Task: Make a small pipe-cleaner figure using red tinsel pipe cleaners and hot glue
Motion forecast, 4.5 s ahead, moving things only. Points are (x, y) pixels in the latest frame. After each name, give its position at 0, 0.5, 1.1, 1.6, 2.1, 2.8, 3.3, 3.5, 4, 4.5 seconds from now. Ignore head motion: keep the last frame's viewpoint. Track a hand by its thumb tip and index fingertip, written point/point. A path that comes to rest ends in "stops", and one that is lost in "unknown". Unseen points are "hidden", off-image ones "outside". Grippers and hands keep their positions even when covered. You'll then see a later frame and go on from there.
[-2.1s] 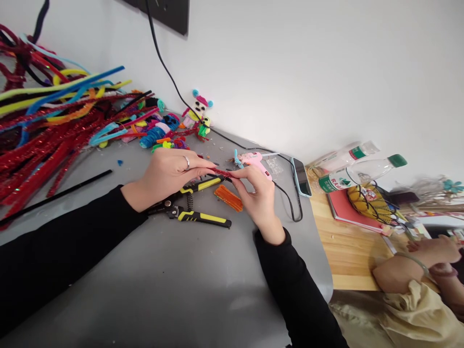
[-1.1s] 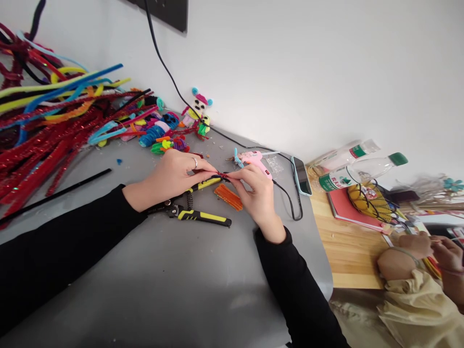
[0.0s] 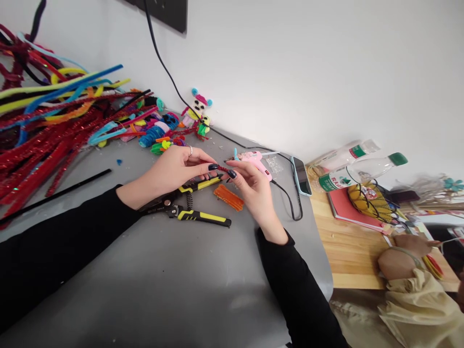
narrow red tinsel pipe-cleaner strip: (222, 169) (222, 170) (221, 172) (219, 174) (218, 175) (230, 171) (229, 173) (225, 176) (214, 163) (209, 164)
left hand: (218, 168)/(216, 168) (217, 170)/(216, 170) (219, 169)/(216, 169) (225, 169)/(217, 173) (226, 171)/(214, 179) (230, 172)/(228, 178) (222, 178)/(231, 165) (218, 178)/(225, 181) (205, 159)/(211, 160) (206, 160)/(207, 159)
right hand: (227, 172)/(223, 168) (226, 173)/(225, 174) (224, 174)/(223, 172) (225, 176)/(222, 178) (223, 179)/(222, 183) (232, 174)/(236, 184) (232, 173)/(232, 180) (227, 177)/(225, 178) (252, 166)/(258, 159) (255, 168)/(262, 165)

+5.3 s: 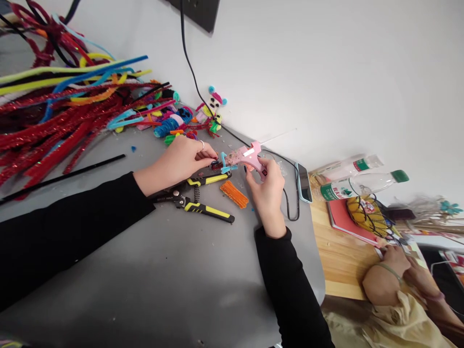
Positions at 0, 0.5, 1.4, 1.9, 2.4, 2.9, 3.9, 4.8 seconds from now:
pink hot glue gun: (246, 156) (246, 155) (249, 156) (252, 156) (255, 155) (256, 155) (256, 164) (256, 162)
narrow red tinsel pipe-cleaner strip: (218, 163) (217, 164) (218, 166) (219, 166) (220, 166) (221, 166) (230, 159) (234, 177)
left hand: (214, 161)/(216, 161) (213, 161)/(217, 161) (212, 161)/(215, 161) (212, 161)/(216, 161) (211, 161)/(215, 162) (212, 161)/(216, 162) (218, 154)/(224, 154) (231, 171)/(229, 173)
right hand: (250, 169)/(255, 164) (251, 170)/(255, 162) (254, 170)/(258, 162) (256, 170)/(260, 163) (259, 168)/(263, 164) (260, 168)/(265, 165) (257, 167)/(266, 161) (237, 187)/(233, 179)

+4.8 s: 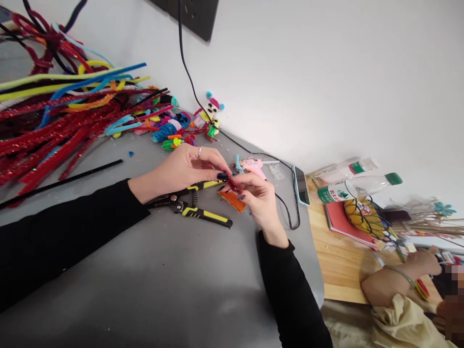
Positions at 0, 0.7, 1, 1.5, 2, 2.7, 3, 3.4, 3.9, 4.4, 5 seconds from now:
left hand: (229, 176)/(227, 177) (227, 177)/(230, 178) (229, 189)/(235, 178) (228, 184)/(231, 176) (227, 176)/(228, 179) (224, 179)/(228, 181) (225, 178)/(227, 182) stops
right hand: (235, 191)/(231, 183) (229, 195)/(228, 186) (225, 190)/(230, 187) (225, 188)/(228, 186) (229, 182)/(227, 185) (229, 182)/(226, 185) (229, 183)/(225, 185) (231, 181)/(226, 182) stops

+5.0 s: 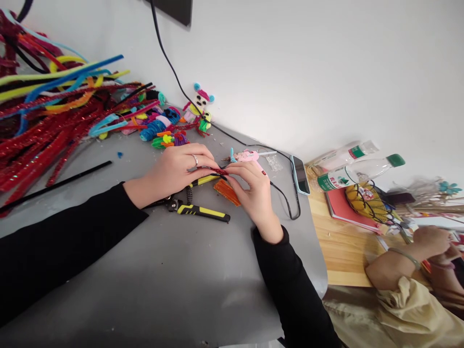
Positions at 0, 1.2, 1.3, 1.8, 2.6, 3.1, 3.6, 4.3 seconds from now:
pink hot glue gun: (248, 157) (248, 157) (248, 157) (249, 160) (264, 149) (257, 147) (250, 150) (245, 151)
narrow red tinsel pipe-cleaner strip: (221, 171) (221, 169) (213, 154) (204, 141) (212, 159) stops
left hand: (217, 170)/(220, 171) (215, 163)/(217, 165) (208, 153)/(209, 156) (200, 138)/(200, 141) (194, 153)/(194, 154) (198, 147)/(202, 152) (209, 160)/(209, 158) (207, 160)/(208, 159)
right hand: (227, 174)/(221, 174) (227, 173)/(221, 171) (231, 170)/(230, 161) (248, 169)/(253, 167) (264, 164)/(272, 159) (253, 158)/(263, 152) (250, 160)/(257, 152) (246, 161)/(251, 156)

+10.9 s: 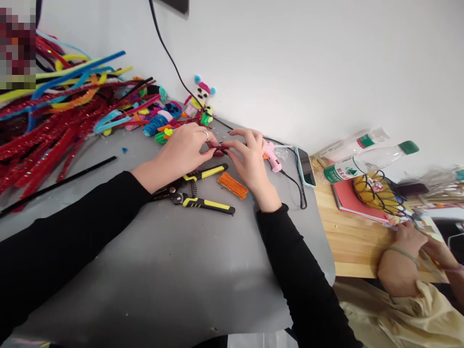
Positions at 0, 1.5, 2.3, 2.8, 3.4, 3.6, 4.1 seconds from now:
right hand: (229, 148)/(222, 147) (224, 149)/(216, 155) (226, 153)/(219, 154) stops

